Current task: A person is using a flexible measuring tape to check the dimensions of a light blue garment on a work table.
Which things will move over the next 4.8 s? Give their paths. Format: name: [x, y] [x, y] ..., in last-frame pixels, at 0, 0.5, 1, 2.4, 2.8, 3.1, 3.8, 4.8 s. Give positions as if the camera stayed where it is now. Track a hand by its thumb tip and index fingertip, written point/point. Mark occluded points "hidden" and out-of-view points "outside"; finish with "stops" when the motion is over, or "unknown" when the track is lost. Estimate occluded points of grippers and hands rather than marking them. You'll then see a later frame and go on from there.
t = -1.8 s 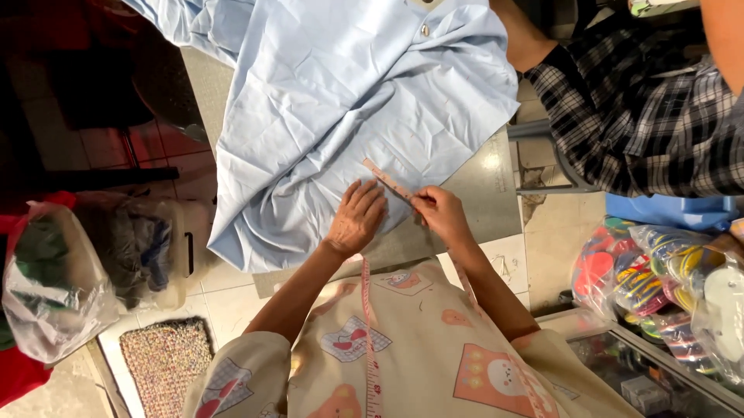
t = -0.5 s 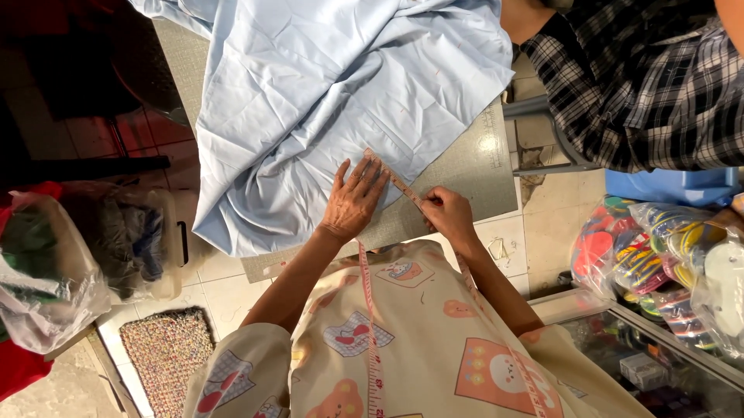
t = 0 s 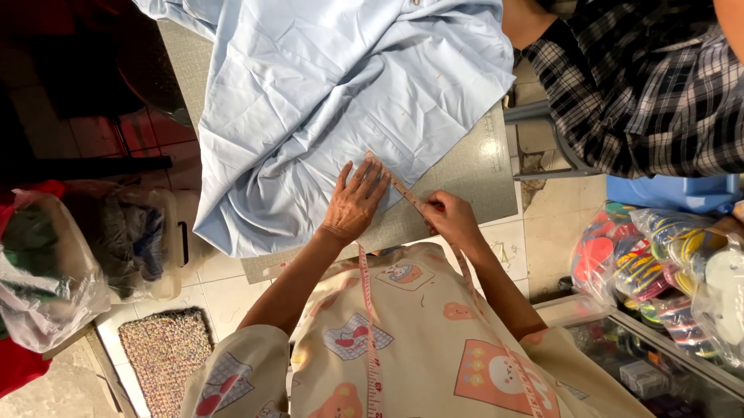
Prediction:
pink measuring tape: [408, 195] [409, 199] [411, 200] [424, 199] [415, 184] [421, 169] [419, 169] [385, 203]
red tailor's chalk: hidden [384, 145] [370, 149] hidden hidden hidden hidden [387, 224]
left hand: [377, 189]/[390, 175] [379, 189]/[388, 174] [377, 189]/[386, 175] [363, 211]/[381, 188] [347, 184]/[353, 182] [298, 223]/[298, 220] [305, 213]/[296, 211] [352, 234]/[358, 192]
right hand: [420, 209]/[422, 210] [382, 150]/[377, 145] [367, 147]/[365, 146] [420, 216]/[424, 217] [407, 187]/[408, 181] [415, 157]/[418, 145] [413, 158]/[415, 146] [382, 205]/[379, 200]

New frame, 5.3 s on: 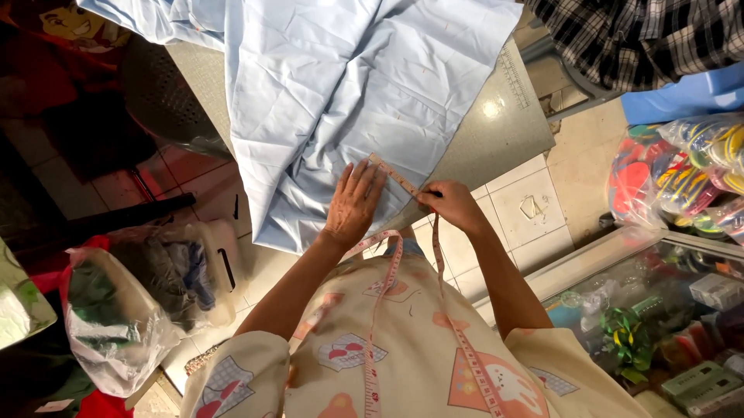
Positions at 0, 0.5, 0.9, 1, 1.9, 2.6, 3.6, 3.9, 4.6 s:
light blue garment: [343, 79] [343, 79] [343, 79] [343, 79] [343, 79] [343, 79] [343, 79] [343, 79] [315, 34]
pink measuring tape: [412, 189] [415, 190] [414, 190] [414, 191] [430, 208] [416, 193] [430, 183] [476, 138] [400, 131]
red tailor's chalk: hidden hidden hidden hidden [374, 152] [375, 155] [451, 190] hidden hidden
left hand: [374, 188]/[384, 172] [380, 190]/[400, 176] [381, 191]/[400, 178] [381, 191]/[400, 177] [384, 187]/[394, 178] [386, 189]/[393, 179] [386, 177]/[398, 161] [320, 85]/[263, 38] [128, 80]/[124, 66]
right hand: [415, 197]/[419, 202] [420, 195]/[426, 201] [421, 196]/[425, 201] [421, 196]/[425, 200] [371, 153]/[370, 150] [367, 155]/[373, 154] [443, 193]/[443, 184] [488, 149]/[485, 150] [361, 116]/[364, 120]

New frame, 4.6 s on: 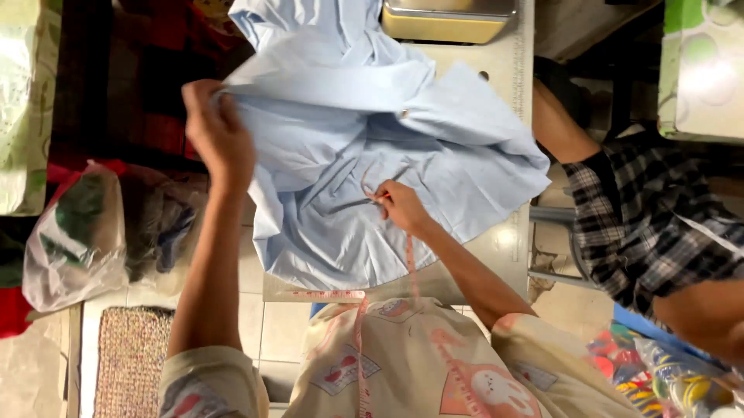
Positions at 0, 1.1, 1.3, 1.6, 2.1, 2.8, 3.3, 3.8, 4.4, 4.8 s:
light blue garment: [366, 139] [372, 158] [374, 165] [378, 167] [375, 172] [379, 167] [377, 174] stops
pink measuring tape: [401, 226] [476, 215] [475, 216] [480, 213] [482, 214] [478, 218] [479, 219] [487, 229] [439, 258] [441, 277]
red tailor's chalk: hidden [492, 220] [489, 218] [491, 209] [496, 216] [488, 216] [489, 216] [506, 234] [499, 253] [495, 267]
left hand: [220, 100]/[224, 91] [341, 266]/[342, 267] [343, 276]/[345, 269] [339, 279]/[340, 278] [357, 294]/[353, 296] [298, 271]/[313, 257] [322, 309]/[314, 312] [424, 272]/[433, 240] [438, 242]/[429, 232] [425, 233]/[433, 231]
right hand: [378, 198]/[378, 202] [480, 219]/[479, 216] [475, 216]/[475, 214] [477, 211]/[476, 209] [484, 217]/[483, 216] [483, 219]/[477, 223] [480, 217]/[477, 220] [488, 231]/[487, 228] [447, 273]/[442, 262] [475, 260]/[475, 256]

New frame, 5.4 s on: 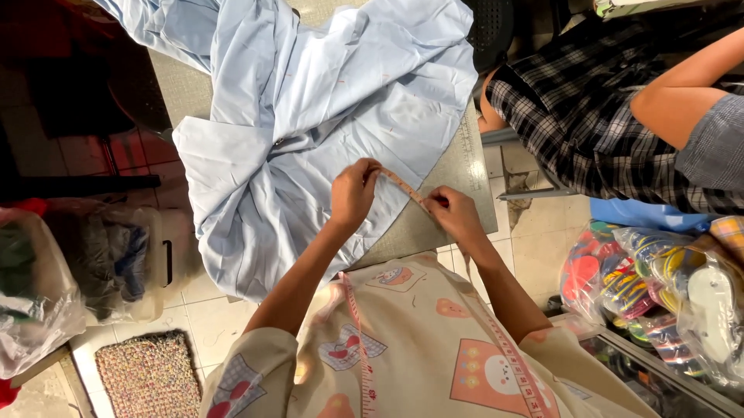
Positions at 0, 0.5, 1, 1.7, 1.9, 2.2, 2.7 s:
pink measuring tape: [414, 195] [416, 194] [416, 194] [416, 195] [414, 193] [419, 199] [430, 208]
red tailor's chalk: hidden hidden hidden hidden hidden [459, 162] [375, 153]
left hand: [378, 172]/[377, 167] [379, 189]/[390, 174] [385, 192]/[396, 177] stops
right hand: [425, 201]/[427, 199] [427, 199]/[430, 200] [427, 199]/[429, 201] [428, 199]/[430, 199] [429, 198]/[432, 198] [456, 167]/[448, 165] [375, 154]/[371, 151]

